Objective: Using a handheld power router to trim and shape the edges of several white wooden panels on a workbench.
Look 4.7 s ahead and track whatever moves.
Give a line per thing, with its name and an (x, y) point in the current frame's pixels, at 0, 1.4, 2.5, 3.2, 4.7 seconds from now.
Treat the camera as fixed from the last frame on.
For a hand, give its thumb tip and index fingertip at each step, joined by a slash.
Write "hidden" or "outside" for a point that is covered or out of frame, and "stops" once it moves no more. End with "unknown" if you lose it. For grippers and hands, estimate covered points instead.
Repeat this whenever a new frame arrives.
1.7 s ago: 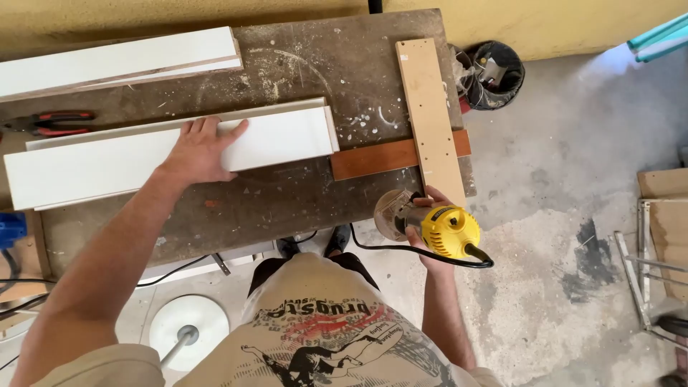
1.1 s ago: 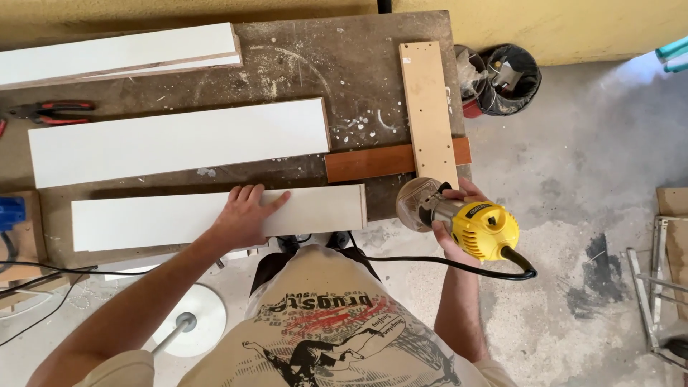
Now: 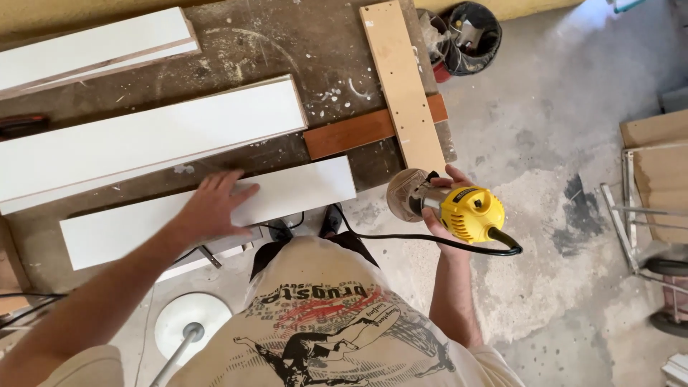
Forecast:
yellow handheld power router: (454, 209) (477, 175) (479, 171) (478, 171) (492, 173)
long white wooden panel: (210, 213) (322, 183) (336, 178) (331, 180) (337, 180)
left hand: (253, 236)/(261, 186) (343, 206)/(314, 158) (356, 199)/(323, 155) (351, 200)/(319, 157) (360, 198)/(329, 155)
right hand: (419, 206)/(453, 184) (468, 190)/(472, 152) (463, 184)/(472, 153) (460, 186)/(469, 157) (474, 186)/(485, 160)

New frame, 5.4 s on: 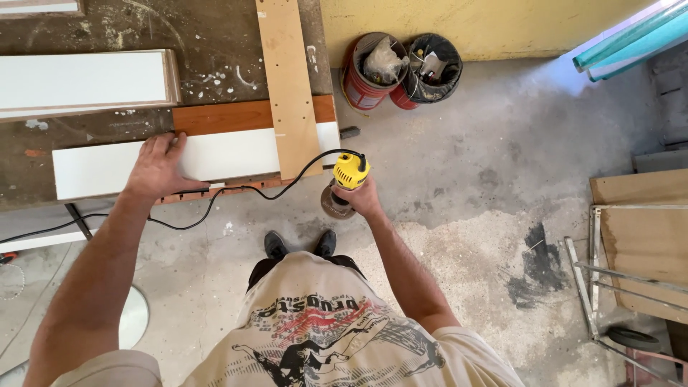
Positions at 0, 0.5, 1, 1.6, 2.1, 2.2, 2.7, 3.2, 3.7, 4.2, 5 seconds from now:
yellow handheld power router: (347, 177) (348, 175) (371, 182) (362, 160) (360, 144) (360, 140) (358, 118) (353, 79) (366, 170) (345, 190) (335, 202)
left hand: (207, 186)/(183, 134) (206, 187)/(183, 135) (261, 183)/(246, 131) (275, 176)/(268, 122) (275, 175)/(269, 122) (275, 175)/(269, 121) (274, 175)/(270, 122) (277, 175)/(271, 123) (275, 176)/(266, 125) (167, 172)/(192, 195) (198, 174)/(210, 184)
right hand: (332, 188)/(346, 168) (328, 188)/(344, 171) (343, 190)/(364, 173) (336, 168)/(352, 149) (335, 153)/(349, 132) (335, 150)/(350, 130) (333, 129)/(346, 108) (328, 92)/(342, 76) (338, 177)/(349, 161) (319, 199)/(339, 182) (313, 213)/(337, 181)

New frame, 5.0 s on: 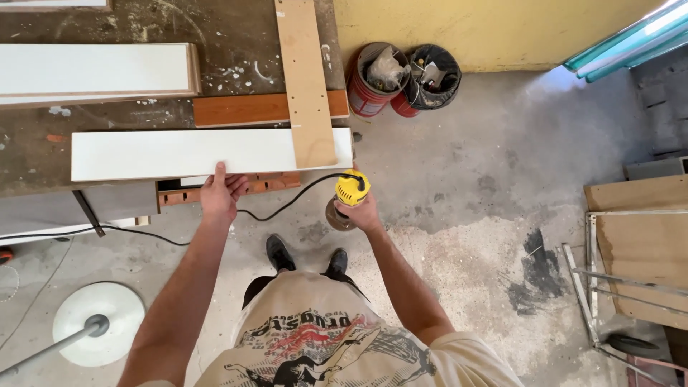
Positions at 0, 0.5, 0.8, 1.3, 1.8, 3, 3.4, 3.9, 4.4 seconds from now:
yellow handheld power router: (349, 192) (355, 193) (354, 185) (353, 180) (355, 181) (357, 182) (392, 181) (382, 152) (381, 145)
long white wooden panel: (212, 154) (220, 161) (222, 154) (220, 152) (223, 149) (222, 151) (226, 151) (221, 150) (220, 148)
left hand: (218, 162)/(228, 173) (224, 171)/(232, 182) (228, 162)/(236, 175) (222, 159)/(238, 175) (239, 159)/(238, 178) (221, 174)/(199, 126) (293, 177)/(284, 124) (292, 170)/(285, 118) (291, 167)/(285, 118)
right hand: (328, 203)/(352, 172) (342, 210)/(362, 169) (341, 200)/(362, 160) (340, 195)/(359, 155) (343, 196)/(362, 154) (345, 195)/(359, 156) (365, 191)/(385, 173) (354, 163)/(374, 144) (354, 148)/(368, 131)

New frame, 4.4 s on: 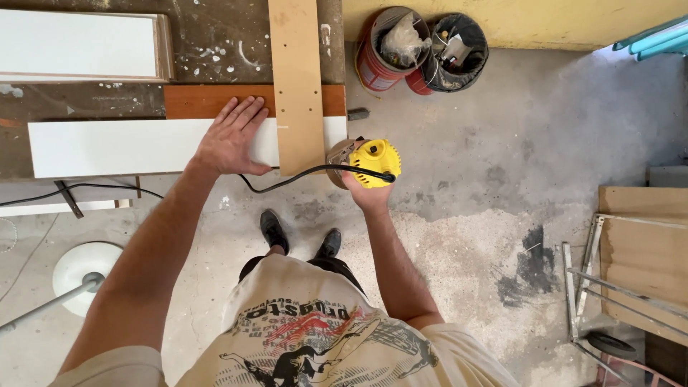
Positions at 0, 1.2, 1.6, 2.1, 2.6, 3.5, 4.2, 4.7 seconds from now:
yellow handheld power router: (370, 163) (370, 84) (370, 113) (366, 202) (334, 206) (362, 226) (405, 303) (398, 297)
long white wooden panel: (189, 146) (191, 145) (187, 146) (183, 149) (161, 148) (40, 199) (231, 227) (226, 227)
left hand: (271, 169)/(267, 111) (269, 170)/(269, 112) (269, 170)/(269, 110) (266, 170)/(252, 128) (183, 161)/(196, 176) (61, 223)/(42, 208) (199, 182)/(179, 187) (203, 185)/(181, 190)
right hand: (339, 164)/(357, 147) (335, 91)/(361, 75) (341, 120)/(358, 105) (336, 206)/(356, 191) (319, 227)/(333, 199) (344, 240)/(348, 217) (367, 305)/(411, 251) (360, 297)/(398, 248)

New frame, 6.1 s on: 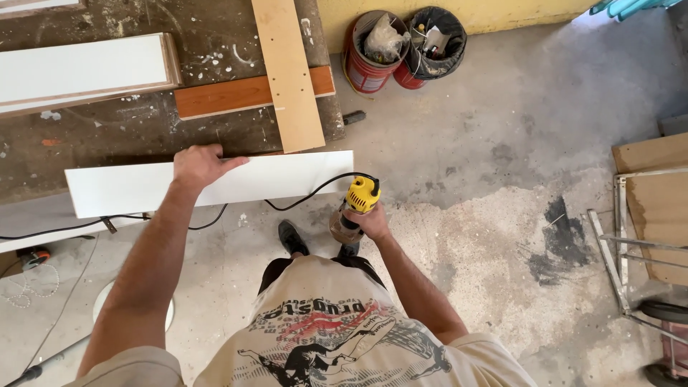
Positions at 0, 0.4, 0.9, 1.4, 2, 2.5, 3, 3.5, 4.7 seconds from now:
yellow handheld power router: (359, 201) (353, 196) (358, 180) (349, 152) (345, 148) (345, 147) (344, 148) (377, 141) (358, 102)
long white wooden panel: (212, 184) (209, 170) (209, 166) (208, 144) (204, 140) stops
left hand: (247, 160)/(222, 161) (240, 151)/(212, 145) (248, 187)/(231, 142) (252, 163)/(226, 122) (231, 160)/(195, 112) (225, 163)/(196, 115) (225, 163)/(196, 116) (279, 156)/(261, 103) (276, 150)/(266, 99)
right hand: (343, 215)/(353, 199) (336, 207)/(347, 192) (338, 193)/(351, 175) (335, 170)/(347, 147) (329, 165)/(343, 138) (330, 163)/(343, 139) (329, 163)/(343, 140) (350, 151)/(370, 133) (334, 112)/(346, 91)

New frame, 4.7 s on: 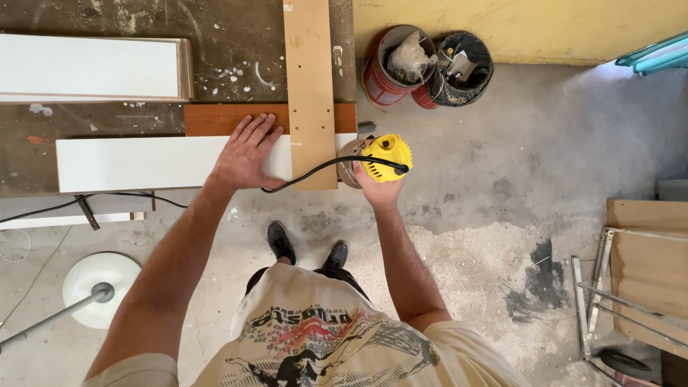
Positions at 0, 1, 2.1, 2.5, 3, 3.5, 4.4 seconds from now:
yellow handheld power router: (381, 159) (382, 144) (390, 251) (392, 258) (385, 260) (276, 249) (187, 217)
long white wooden panel: (208, 162) (206, 162) (205, 162) (210, 161) (114, 235) outside outside
left hand: (284, 186)/(282, 129) (283, 184)/(283, 128) (237, 196)/(209, 133) (226, 195)/(196, 134) (128, 253)/(99, 215) (3, 148)/outside outside
right hand: (352, 163)/(370, 146) (351, 151)/(373, 131) (365, 257)/(388, 243) (365, 262)/(386, 248) (359, 262)/(379, 246) (249, 246)/(255, 235) (161, 208)/(172, 192)

